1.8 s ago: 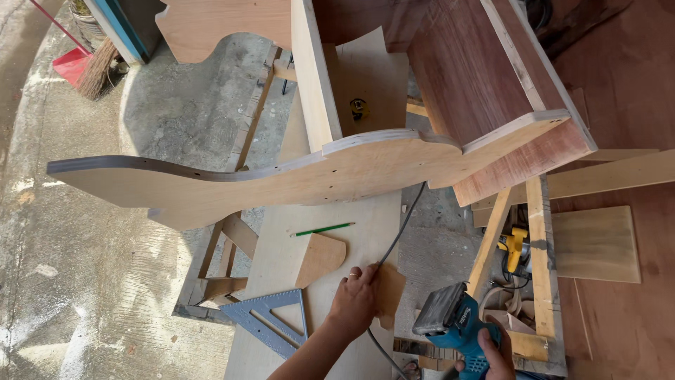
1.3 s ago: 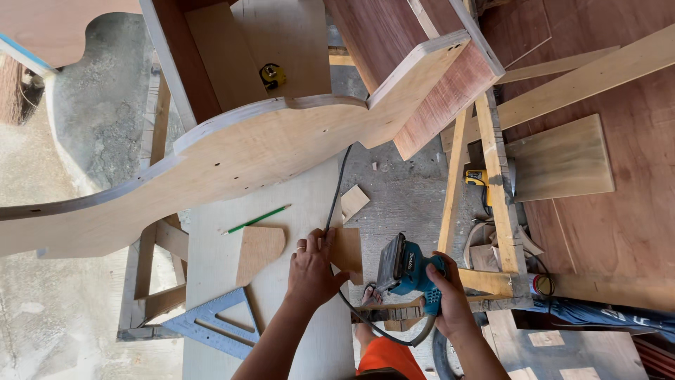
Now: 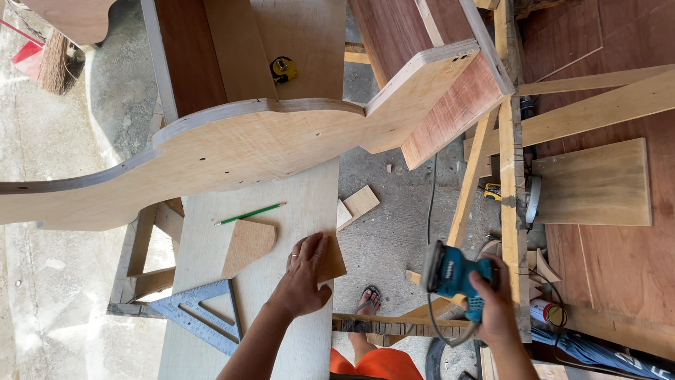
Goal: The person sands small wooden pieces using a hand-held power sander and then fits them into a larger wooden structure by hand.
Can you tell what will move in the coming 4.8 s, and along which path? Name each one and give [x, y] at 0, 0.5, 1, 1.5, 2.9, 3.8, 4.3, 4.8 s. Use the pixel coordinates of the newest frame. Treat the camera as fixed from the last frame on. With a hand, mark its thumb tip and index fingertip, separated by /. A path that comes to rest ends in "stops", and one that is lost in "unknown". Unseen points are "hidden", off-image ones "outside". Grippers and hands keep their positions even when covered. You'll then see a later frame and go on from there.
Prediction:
teal power sander: [458, 274] [378, 269] [368, 263] [368, 259] [367, 256] [368, 258] [368, 254] [369, 264]
left hand: [321, 283]/[326, 236] [325, 253]/[325, 235] stops
right hand: [472, 278]/[482, 261] [392, 259]/[393, 249] [380, 251]/[383, 242] [380, 245]/[382, 236] [376, 243]/[379, 237] [378, 246]/[380, 240] [378, 243]/[380, 237] [377, 250]/[380, 243]

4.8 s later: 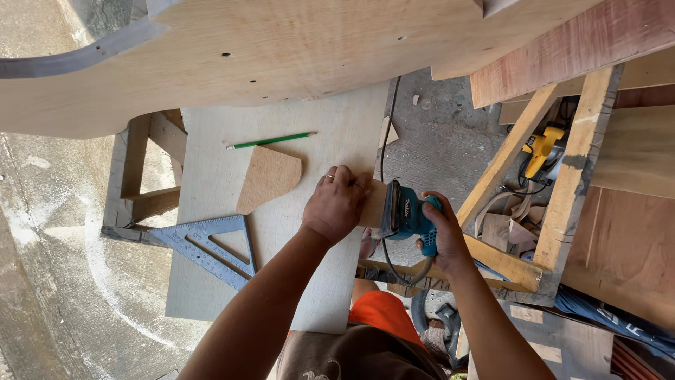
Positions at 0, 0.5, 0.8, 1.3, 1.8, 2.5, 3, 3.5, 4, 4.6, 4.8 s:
teal power sander: [411, 213] [411, 203] [411, 203] [411, 205] [412, 202] [411, 206] [411, 197] [412, 194] [411, 200] [414, 191] [408, 216]
right hand: [426, 200]/[426, 191] [427, 191]/[428, 182] [426, 192]/[428, 183] [428, 192]/[430, 182] [428, 190]/[430, 182] [426, 196]/[426, 188] [428, 185]/[429, 177] [429, 184]/[429, 177] [428, 188]/[431, 180] [428, 181]/[431, 173] [424, 203]/[427, 194]

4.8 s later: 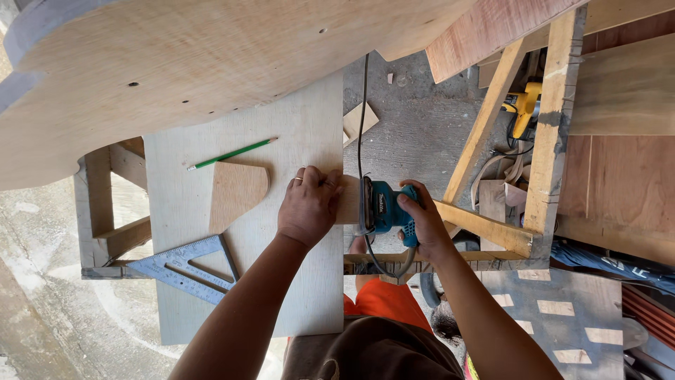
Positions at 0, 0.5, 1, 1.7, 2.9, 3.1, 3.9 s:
teal power sander: [387, 206] [388, 188] [403, 220] [388, 209] [389, 183] [389, 196] [389, 195]
right hand: [399, 190]/[403, 180] [401, 175]/[405, 166] [421, 207]/[422, 193] [403, 196]/[404, 182] [402, 172]/[401, 164] [401, 182]/[402, 173] [404, 182]/[405, 173]

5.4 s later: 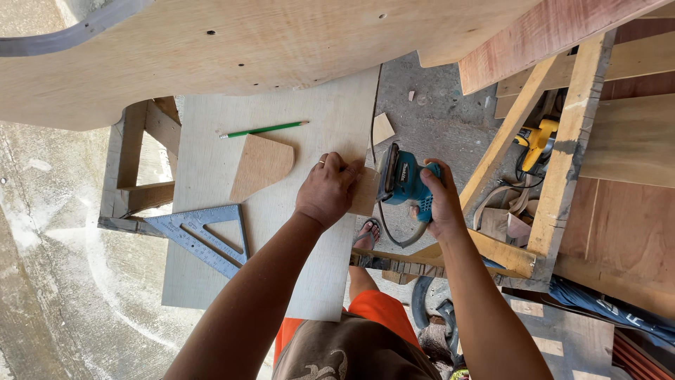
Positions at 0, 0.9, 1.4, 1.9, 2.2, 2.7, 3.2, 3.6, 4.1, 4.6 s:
teal power sander: [407, 177] [458, 203] [369, 180] [334, 170] [328, 173] [328, 172] [319, 181] [331, 180] stops
small plywood block with rounded corner: [361, 191] [357, 191] [266, 234] [246, 278] [232, 308] [194, 288] [193, 310] [174, 322] [182, 326] [196, 332]
blue triangular speed square: [210, 234] [210, 234] [210, 234] [210, 234] [210, 234] [210, 234] [210, 234] [214, 237] [181, 326] [157, 372]
left hand: [357, 174]/[359, 164] [355, 219]/[343, 162] [294, 261]/[248, 226] unknown
right hand: [423, 168]/[427, 161] [477, 203]/[505, 173] [372, 194]/[383, 148] [327, 188]/[332, 139] [320, 190]/[324, 140] [324, 195]/[310, 148] [305, 215]/[296, 157] [240, 235]/[253, 222] [231, 293]/[233, 280] [222, 329]/[213, 275]

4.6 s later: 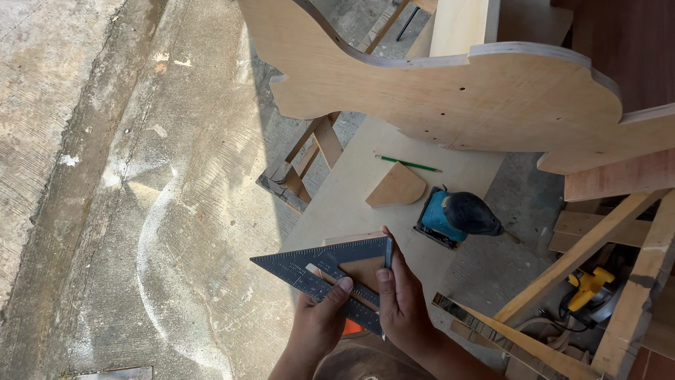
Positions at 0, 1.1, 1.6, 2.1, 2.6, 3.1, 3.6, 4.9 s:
small plywood block with rounded corner: [356, 268] [368, 279] [371, 279] [361, 269] [301, 284] [297, 248] [214, 150] [422, 80]
blue triangular speed square: [340, 277] [347, 287] [353, 288] [343, 271] [380, 256] [382, 257] [390, 263] [390, 263]
left hand: [351, 281]/[356, 255] [359, 295]/[363, 264] [361, 290]/[363, 266] [347, 268]/[349, 249] [306, 282]/[308, 272] [280, 234]/[298, 229] [196, 147]/[217, 144] [431, 76]/[429, 88]
right hand: [381, 273]/[384, 233] [399, 285]/[398, 241] [402, 284]/[402, 243] [414, 264]/[373, 235] [404, 262]/[398, 248] [399, 259]/[405, 245] [280, 208]/[271, 216] [324, 91]/[353, 123]

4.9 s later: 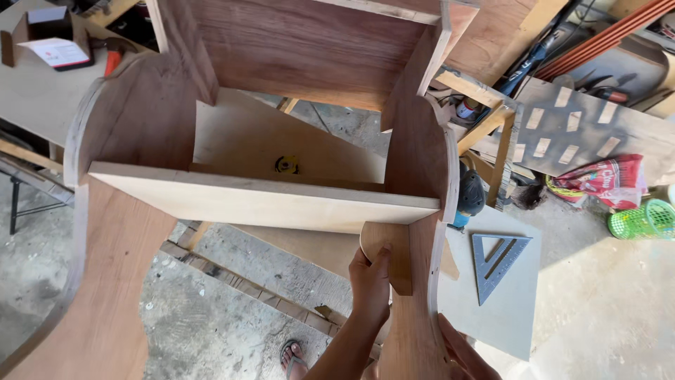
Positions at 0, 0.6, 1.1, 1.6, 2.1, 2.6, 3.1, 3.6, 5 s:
left hand: [388, 244]/[390, 242] [388, 238]/[384, 230] [389, 246]/[386, 237] [404, 262]/[389, 242] [401, 262]/[388, 244] [401, 263]/[390, 242] [400, 260]/[393, 243] [397, 259]/[390, 244] [398, 264]/[381, 248]
right hand: [438, 361]/[437, 316] [428, 364]/[435, 314] [439, 365]/[436, 323] [423, 347]/[429, 312] [420, 338]/[423, 310] [428, 324]/[419, 327] [434, 290]/[430, 290] [418, 268]/[419, 269] [406, 286]/[409, 279]

